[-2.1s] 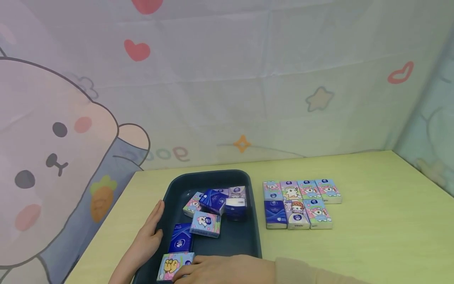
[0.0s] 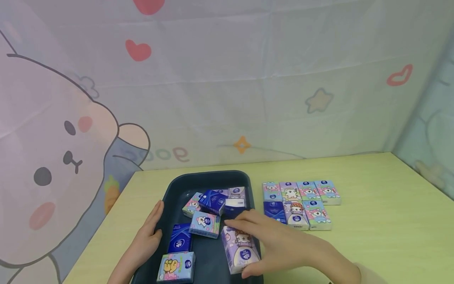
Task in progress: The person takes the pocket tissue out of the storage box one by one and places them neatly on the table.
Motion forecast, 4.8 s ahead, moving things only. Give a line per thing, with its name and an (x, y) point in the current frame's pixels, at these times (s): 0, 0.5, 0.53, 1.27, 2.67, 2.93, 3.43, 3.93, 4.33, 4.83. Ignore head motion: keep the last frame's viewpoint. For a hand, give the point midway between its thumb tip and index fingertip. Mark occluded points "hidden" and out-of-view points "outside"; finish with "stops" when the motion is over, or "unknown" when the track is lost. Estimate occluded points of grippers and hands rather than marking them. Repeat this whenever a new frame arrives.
purple tissue pack with cartoon girl: (240, 248) (267, 240) (270, 240) (308, 225) (338, 213) stops
right hand: (231, 240) (257, 232) (259, 232) (294, 220) (325, 206) (325, 206) (324, 206) (323, 207) (317, 206) (294, 203)

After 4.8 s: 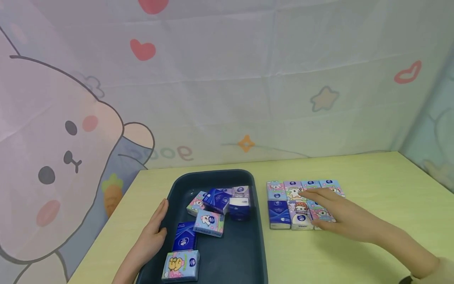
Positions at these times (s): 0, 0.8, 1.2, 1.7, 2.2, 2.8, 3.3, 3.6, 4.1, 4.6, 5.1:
dark blue tissue pack: (239, 207) (239, 207) (239, 207) (236, 209) (234, 210) (232, 208) (233, 210) (254, 207) (285, 216) (285, 234) (286, 237)
right hand: (298, 203) (245, 201) (237, 208) (234, 205) (232, 202) (232, 200) (229, 203) (247, 201) (276, 211) (277, 226) (276, 229)

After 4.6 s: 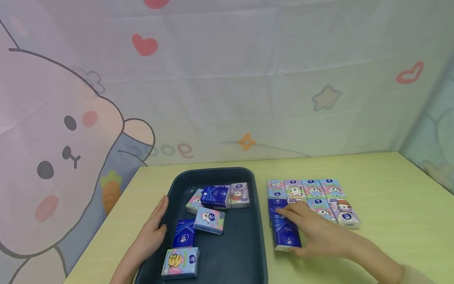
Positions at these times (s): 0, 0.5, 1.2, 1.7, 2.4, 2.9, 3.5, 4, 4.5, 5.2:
dark blue tissue pack: (286, 233) (286, 235) (285, 238) (285, 238) (285, 239) (285, 239) (279, 245) stops
right hand: (277, 224) (276, 227) (276, 230) (276, 230) (276, 230) (275, 230) (264, 220) (251, 214) (234, 211) (218, 208)

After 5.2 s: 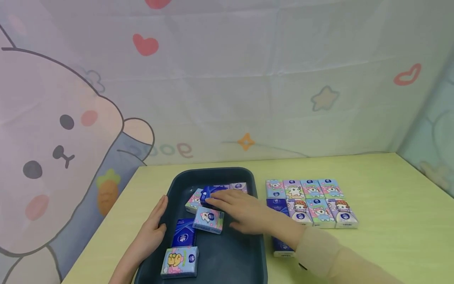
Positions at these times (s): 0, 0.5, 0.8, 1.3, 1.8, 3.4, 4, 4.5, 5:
light blue tissue pack with white cartoon animal: (209, 220) (209, 220) (208, 222) (211, 223) (214, 232) (288, 230) (307, 236) stops
right hand: (218, 208) (213, 206) (211, 211) (213, 217) (216, 225) (276, 222) (295, 228) stops

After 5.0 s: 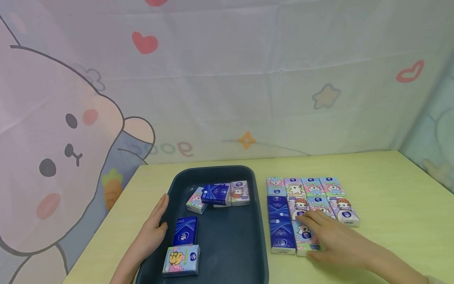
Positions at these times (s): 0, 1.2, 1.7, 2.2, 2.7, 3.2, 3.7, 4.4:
right hand: (295, 229) (271, 224) (247, 224) (238, 207) (239, 194) (234, 191) stops

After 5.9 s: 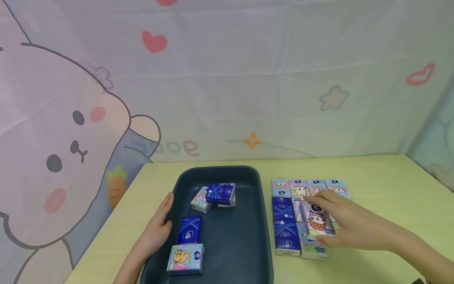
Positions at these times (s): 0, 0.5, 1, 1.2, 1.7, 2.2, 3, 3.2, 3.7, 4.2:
purple tissue pack with red-dressed character: (317, 219) (340, 233) (338, 240) (339, 240) (338, 240) stops
right hand: (301, 214) (324, 227) (323, 232) (323, 232) (320, 232) (320, 232) (318, 232) (316, 232) (302, 227) (273, 211)

